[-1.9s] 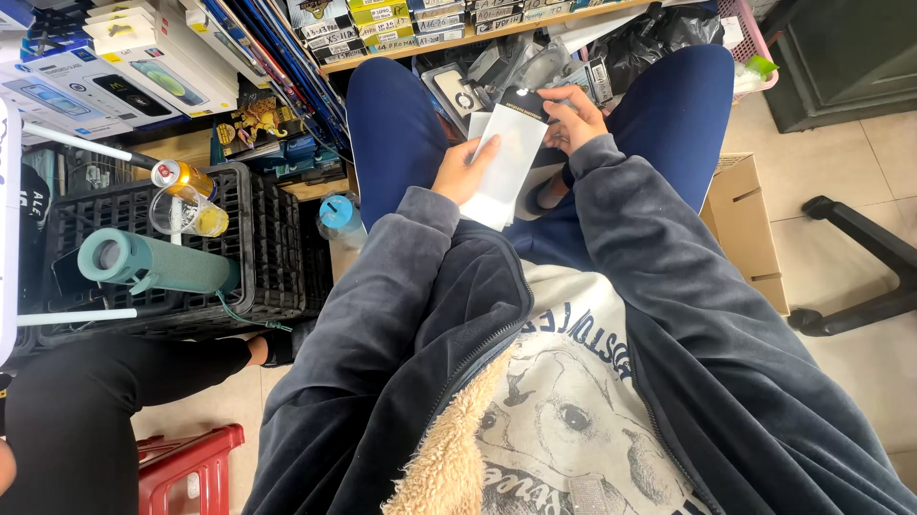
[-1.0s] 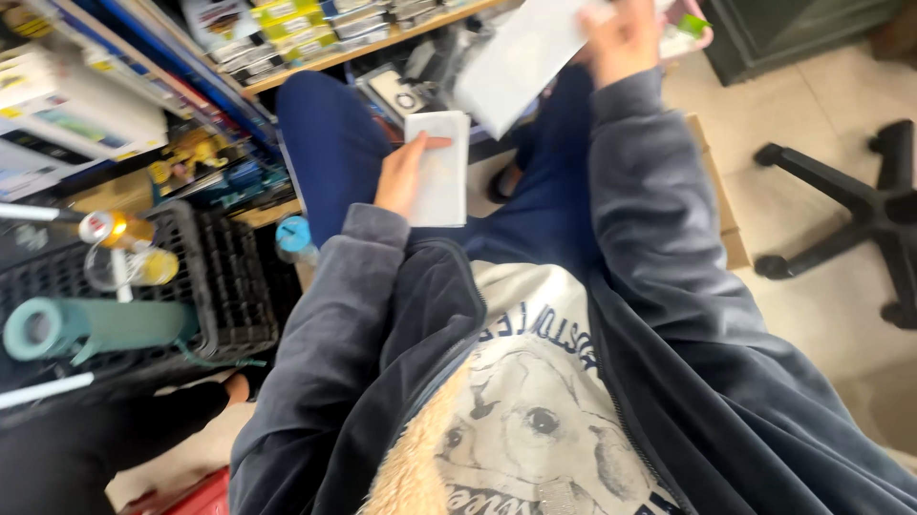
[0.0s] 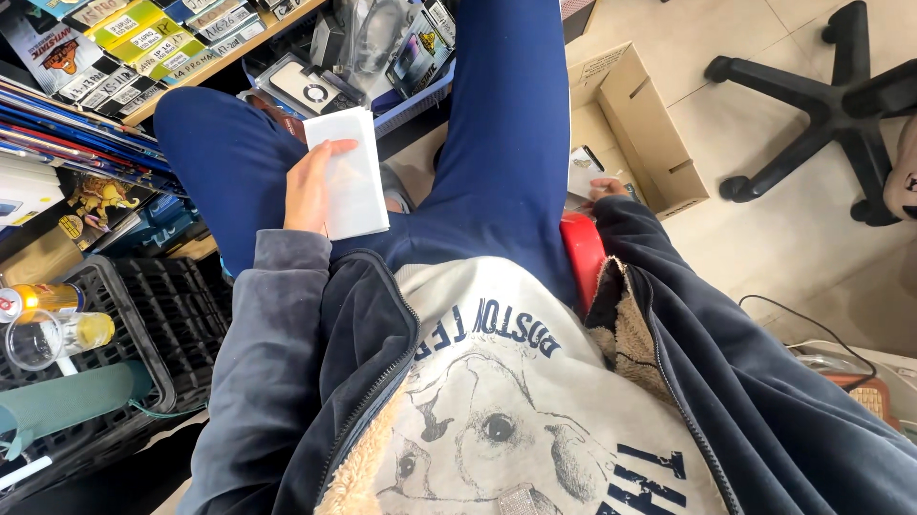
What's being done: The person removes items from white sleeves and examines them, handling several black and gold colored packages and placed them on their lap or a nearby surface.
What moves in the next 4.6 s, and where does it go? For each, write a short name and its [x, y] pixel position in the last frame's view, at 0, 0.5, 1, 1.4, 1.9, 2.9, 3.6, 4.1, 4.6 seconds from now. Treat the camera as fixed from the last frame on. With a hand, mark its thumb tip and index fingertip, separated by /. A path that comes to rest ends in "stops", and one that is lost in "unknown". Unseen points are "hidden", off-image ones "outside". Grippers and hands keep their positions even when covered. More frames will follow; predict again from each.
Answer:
translucent white sleeve: hidden hidden hidden [370, 165] [383, 151] [361, 159] [360, 159] [358, 167] [356, 167]
black and gold screen protector: hidden hidden hidden hidden hidden [371, 94] [388, 57] [362, 98] [349, 97]
left hand: [336, 149]/[365, 146] [335, 151]/[361, 145] [346, 153]/[345, 135] [361, 152]/[331, 115] [359, 141]/[361, 140] [344, 149]/[359, 142] [339, 145]/[355, 137] [335, 143]/[354, 149] [332, 140]/[328, 172]
right hand: [588, 192]/[591, 182] [573, 163]/[574, 165] [386, 52]/[380, 52] [377, 102]/[374, 91] [395, 70]/[396, 86] [379, 68]/[416, 92] [420, 28]/[415, 29] [382, 65]/[378, 16] [340, 107]/[320, 79]

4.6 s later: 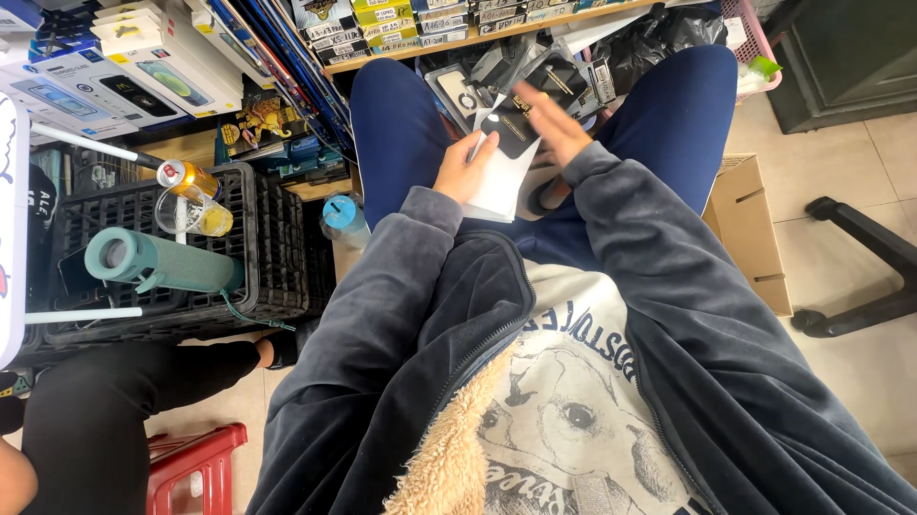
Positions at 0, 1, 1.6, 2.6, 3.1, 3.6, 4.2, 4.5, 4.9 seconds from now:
black and gold screen protector: [532, 106] [530, 111] [524, 106] [513, 95] [526, 106] [532, 115] [531, 111] stops
left hand: [495, 136]/[478, 161] [496, 135]/[480, 161] [489, 132]/[498, 146] [479, 129]/[480, 130] [488, 133]/[497, 149] [493, 137]/[493, 158] [492, 134]/[489, 157] stops
right hand: [533, 109]/[516, 84] [534, 113]/[533, 79] [527, 117]/[522, 83] [518, 136]/[498, 137] [527, 117]/[524, 80] [551, 98]/[565, 63] [525, 120]/[513, 90] [537, 107]/[553, 66] [536, 104]/[535, 75]

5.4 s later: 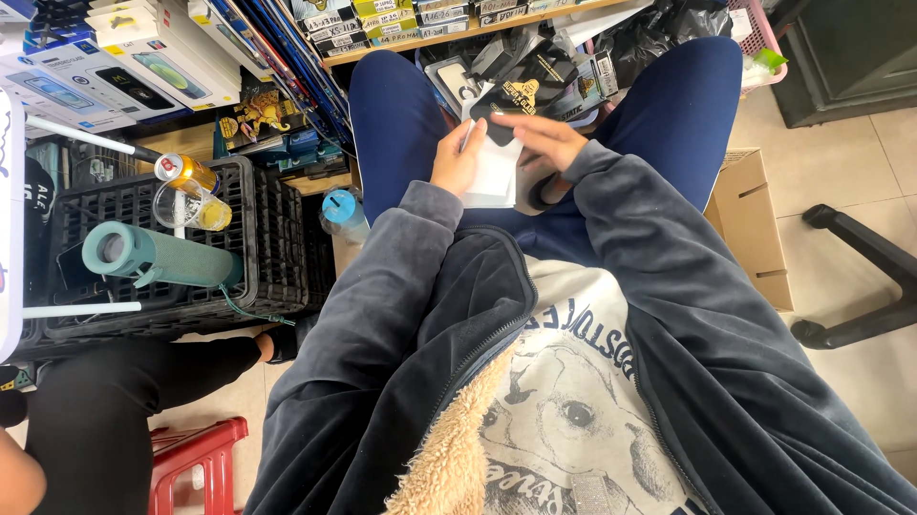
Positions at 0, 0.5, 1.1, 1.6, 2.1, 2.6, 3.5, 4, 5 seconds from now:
black and gold screen protector: [520, 94] [511, 88] [519, 94] [516, 92] [530, 101] [532, 109] [525, 98] [521, 98] [507, 96]
left hand: [484, 125]/[491, 133] [478, 117]/[483, 118] [481, 120]/[484, 120] [479, 118]/[492, 124] [491, 127]/[494, 146] [492, 130]/[487, 124] [487, 124]/[478, 150] [482, 122]/[496, 130] [476, 129]/[472, 126]
right hand: [516, 128]/[500, 111] [509, 143]/[494, 115] [552, 83]/[566, 49] [521, 119]/[499, 110] [516, 131]/[501, 96] [546, 93]/[563, 56] [512, 135]/[498, 102] [539, 93]/[556, 54] [502, 139]/[486, 133]

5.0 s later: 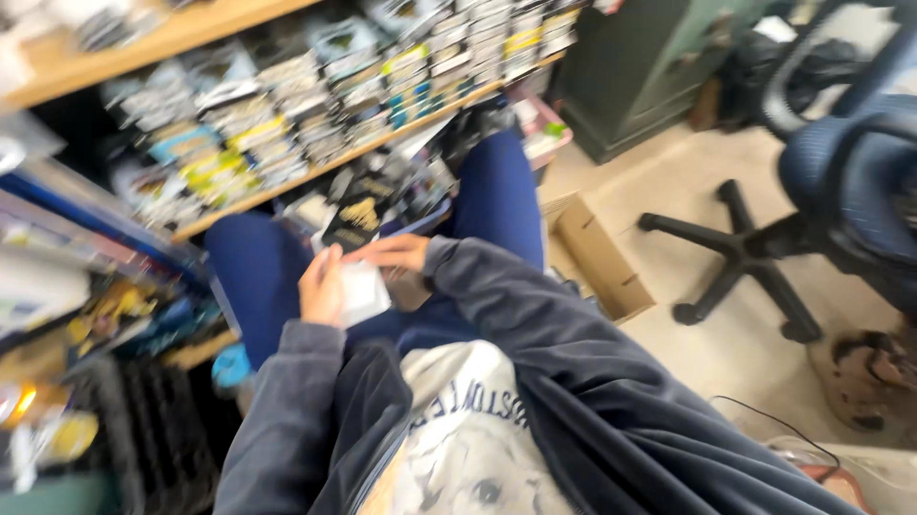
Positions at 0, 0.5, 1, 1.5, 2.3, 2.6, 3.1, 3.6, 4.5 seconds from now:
black and gold screen protector: [360, 215] [358, 216] [361, 216] [369, 218] [379, 221] [374, 218] [376, 220] [374, 218] [359, 212]
left hand: [342, 250]/[339, 248] [332, 249]/[342, 258] [336, 248]/[344, 249] [341, 248]/[352, 251] [348, 250]/[360, 261] [345, 250]/[355, 266] [345, 250]/[356, 264] [353, 249]/[351, 244] [337, 243]/[338, 239]
right hand: [360, 255]/[346, 253] [369, 263]/[344, 251] [379, 215]/[376, 182] [382, 208]/[377, 180] [390, 204]/[396, 171] [369, 256]/[345, 233] [383, 214]/[388, 178] [384, 207]/[387, 176] [371, 234]/[356, 233]

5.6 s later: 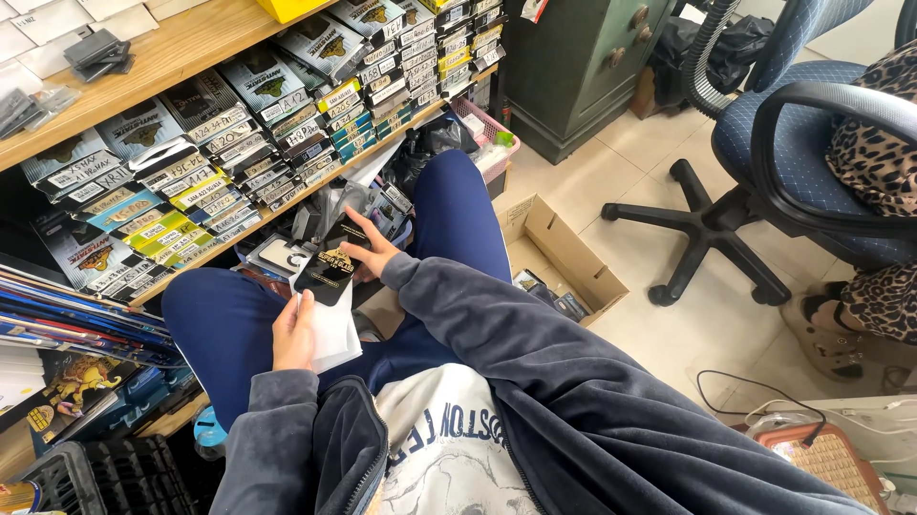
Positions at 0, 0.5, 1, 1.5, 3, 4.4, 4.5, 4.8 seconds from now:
black and gold screen protector: [337, 257] [330, 257] [328, 256] [322, 257] [335, 253] [363, 204] [354, 210] [346, 224]
right hand: [341, 246]/[343, 209] [330, 260]/[318, 238] [328, 302]/[305, 284] [339, 252]/[338, 217] [326, 271]/[312, 242] [375, 205]/[379, 214] [367, 210]/[361, 211] [358, 221]/[351, 218]

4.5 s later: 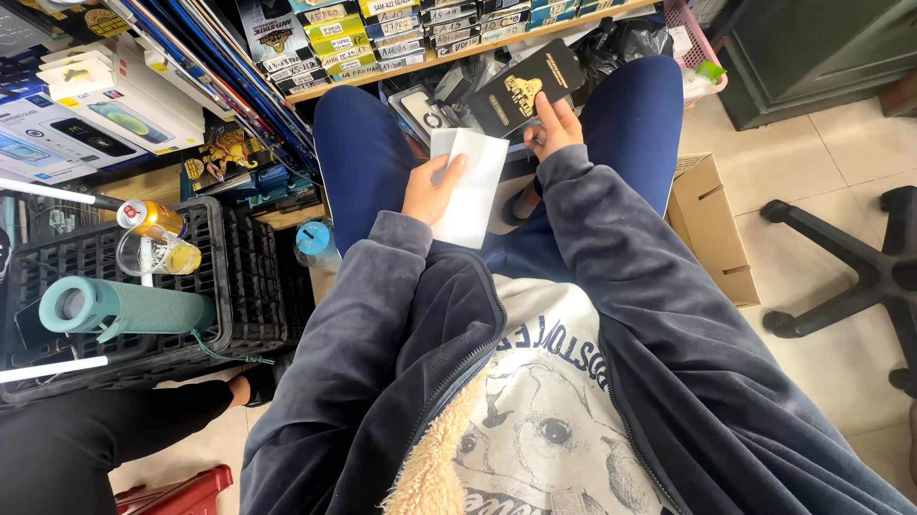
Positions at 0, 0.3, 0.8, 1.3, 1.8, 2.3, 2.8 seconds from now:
stack of white sleeves: [451, 186] [451, 186] [455, 183] [470, 182] [483, 145] [488, 145] [487, 169]
translucent white sleeve: [468, 189] [470, 187] [473, 189] [478, 191] [498, 144] [729, 128] [611, 268]
black and gold screen protector: [526, 90] [512, 102] [494, 124] [486, 145] hidden hidden hidden
left hand: [461, 157]/[470, 162] [457, 153]/[466, 176] [463, 155]/[471, 160] [470, 156]/[474, 166] [474, 128]/[486, 139] [469, 123]/[487, 137] [469, 148]/[488, 157]
right hand: [540, 95]/[532, 94] [526, 104]/[518, 98] [510, 124]/[521, 78] [499, 120]/[502, 98] [514, 107]/[513, 93] [757, 141]/[767, 149] [627, 291]/[637, 291]

